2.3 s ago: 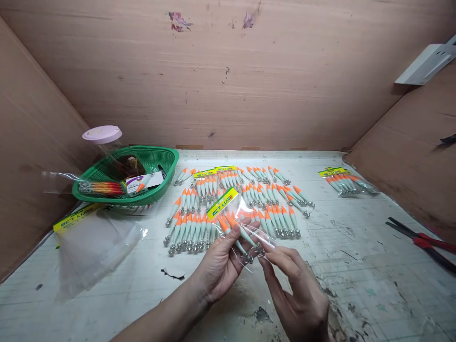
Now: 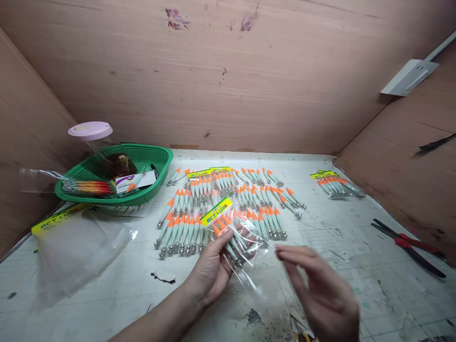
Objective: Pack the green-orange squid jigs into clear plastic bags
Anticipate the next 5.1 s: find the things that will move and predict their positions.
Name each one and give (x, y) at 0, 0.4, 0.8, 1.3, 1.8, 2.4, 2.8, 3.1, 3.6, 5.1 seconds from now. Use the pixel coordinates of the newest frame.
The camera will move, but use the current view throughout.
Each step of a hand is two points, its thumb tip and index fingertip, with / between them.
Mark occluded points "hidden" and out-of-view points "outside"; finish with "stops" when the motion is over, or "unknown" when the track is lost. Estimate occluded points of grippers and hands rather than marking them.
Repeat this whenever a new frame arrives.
green-orange squid jig: (280, 222) (280, 222) (309, 282) (243, 235) (239, 236) hidden hidden hidden hidden hidden
green-orange squid jig: (289, 205) (289, 205) (289, 205) (289, 205) (289, 205) (286, 206) (273, 225) (256, 250) (252, 242) (252, 241)
left hand: (232, 231)/(239, 228) (233, 231)/(236, 227) (233, 229)/(235, 225) (234, 230)/(241, 231) (235, 233)/(240, 231) (236, 232)/(240, 232) (234, 231)/(239, 230) (236, 234)/(239, 232) (243, 237)/(244, 236) (252, 246)/(252, 247)
right hand: (286, 260)/(280, 253) (286, 235)/(282, 231) (339, 314)/(328, 296) (277, 278)/(261, 263) (278, 268)/(267, 259) (296, 218)/(291, 216) unknown

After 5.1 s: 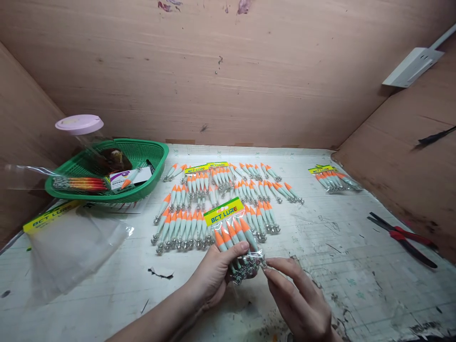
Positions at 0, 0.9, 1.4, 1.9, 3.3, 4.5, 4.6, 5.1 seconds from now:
clear plastic bag with yellow header: (234, 237) (244, 166) (239, 172) stops
clear plastic bag with yellow header: hidden hidden hidden hidden (213, 217) (222, 216) (222, 217) (224, 228)
green-orange squid jig: (272, 217) (272, 217) (272, 217) (272, 217) (248, 250) (231, 229) stops
left hand: (250, 242)/(249, 243) (136, 209)/(133, 205) unknown
right hand: (278, 281)/(265, 274) (259, 166)/(259, 165) (265, 186)/(264, 187) (257, 266)/(252, 248) (264, 281)/(247, 273) (261, 251)/(248, 243) (264, 253)/(249, 245) (258, 264)/(242, 252)

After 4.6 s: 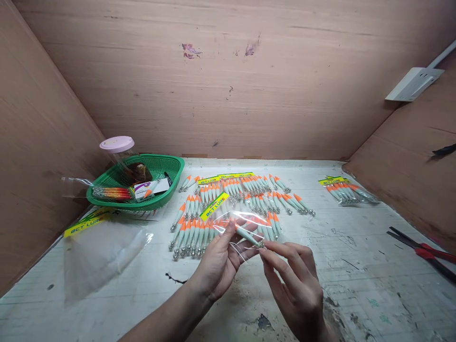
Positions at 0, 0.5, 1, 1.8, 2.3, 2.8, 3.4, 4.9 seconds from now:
clear plastic bag with yellow header: (234, 224) (236, 235) (235, 229) (233, 234) (228, 236) (230, 235) stops
green-orange squid jig: (244, 234) (243, 237) (240, 241) (243, 237) (226, 240) (226, 240) (227, 237) (226, 236)
green-orange squid jig: (278, 226) (278, 226) (278, 226) (278, 226) (278, 226) (283, 229) (285, 283) (232, 233)
left hand: (234, 222)/(246, 222) (236, 225)/(251, 226) (242, 231)/(244, 225) (241, 228)/(251, 226) (235, 224)/(245, 218) (232, 221)/(244, 220) (232, 222)/(246, 221) (240, 229)/(252, 223)
right hand: (274, 260)/(260, 250) (269, 270)/(253, 256) (260, 263)/(253, 247) (265, 256)/(255, 248) (282, 255)/(273, 244) (289, 244)/(285, 240) (318, 309)/(307, 295) (286, 241)/(280, 237)

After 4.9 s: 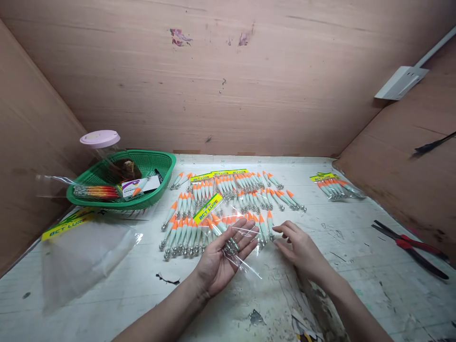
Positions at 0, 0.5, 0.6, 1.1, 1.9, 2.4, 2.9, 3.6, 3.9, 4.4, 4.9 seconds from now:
green-orange squid jig: (271, 225) (294, 241) (284, 272) (239, 226) (226, 226) (226, 226) hidden hidden hidden hidden hidden
green-orange squid jig: (264, 227) (264, 227) (264, 227) (264, 227) (264, 226) (290, 240) (239, 230) (237, 229) (235, 230) (229, 225) hidden
green-orange squid jig: hidden hidden hidden hidden (257, 225) (257, 225) (257, 225) (257, 225) (257, 225) (264, 225) (254, 239)
left hand: (233, 226)/(246, 220) (232, 225)/(244, 220) (233, 226)/(245, 221) (238, 231)/(249, 225) (232, 226)/(239, 224) (232, 226)/(239, 224) (238, 232)/(246, 225) (239, 233)/(249, 229) (239, 233)/(247, 227) (234, 228)/(242, 226) (240, 232)/(249, 232)
right hand: (278, 236)/(273, 233) (313, 268)/(308, 259) (316, 300)/(308, 289) (261, 255)/(249, 245) (272, 242)/(266, 242) (304, 266)/(299, 255) (267, 257)/(253, 246) (263, 251)/(253, 246) (266, 251)/(256, 245) (272, 242)/(266, 238) (274, 264)/(265, 251)

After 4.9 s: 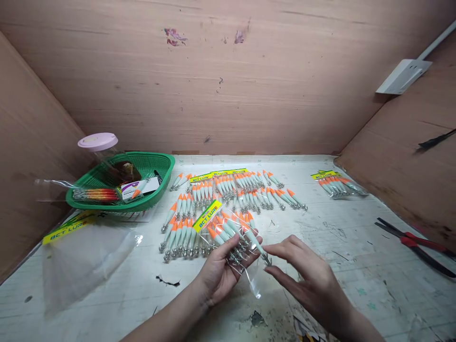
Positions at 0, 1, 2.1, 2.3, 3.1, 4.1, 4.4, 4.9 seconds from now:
clear plastic bag with yellow header: (226, 235) (230, 239) (232, 237) (233, 238) (236, 241) (236, 243) stops
green-orange squid jig: (254, 240) (244, 231) (250, 232) (251, 232) (254, 240) (253, 240) stops
left hand: (239, 234)/(249, 233) (244, 239)/(255, 238) (251, 246)/(258, 245) (251, 247)/(257, 245) (256, 254)/(261, 248) (257, 255)/(264, 256) (253, 251)/(260, 251) (254, 252)/(260, 252)
right hand: (274, 266)/(264, 253) (270, 254)/(263, 249) (275, 261)/(263, 253) (276, 257)/(263, 255) (282, 270)/(271, 263) (281, 264)/(268, 261) (281, 268)/(267, 258) (278, 266)/(272, 260)

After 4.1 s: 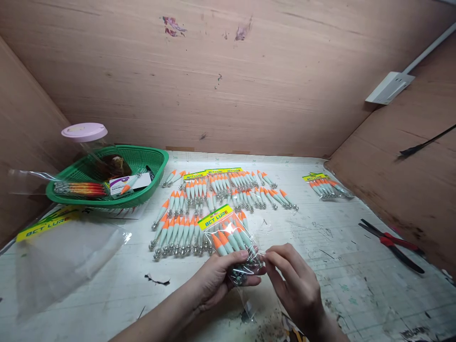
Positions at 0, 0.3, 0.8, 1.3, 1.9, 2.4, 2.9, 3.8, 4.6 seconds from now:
clear plastic bag with yellow header: (229, 241) (226, 242) (227, 242) (229, 242) (270, 257) (286, 255) (282, 250) (281, 246) (293, 236)
left hand: (249, 253)/(256, 254) (246, 249)/(252, 249) (247, 250)/(252, 250) (251, 256)/(254, 254) (288, 275)/(287, 275) (283, 294)/(283, 266) (289, 276)/(288, 274) (292, 266)/(289, 274) (282, 256)/(281, 271)
right hand: (272, 262)/(260, 259) (272, 265)/(259, 255) (269, 264)/(264, 258) (267, 266)/(263, 265) (297, 293)/(295, 294) (305, 289)/(300, 293) (305, 284)/(299, 286) (303, 277)/(298, 276) (309, 259)/(305, 258)

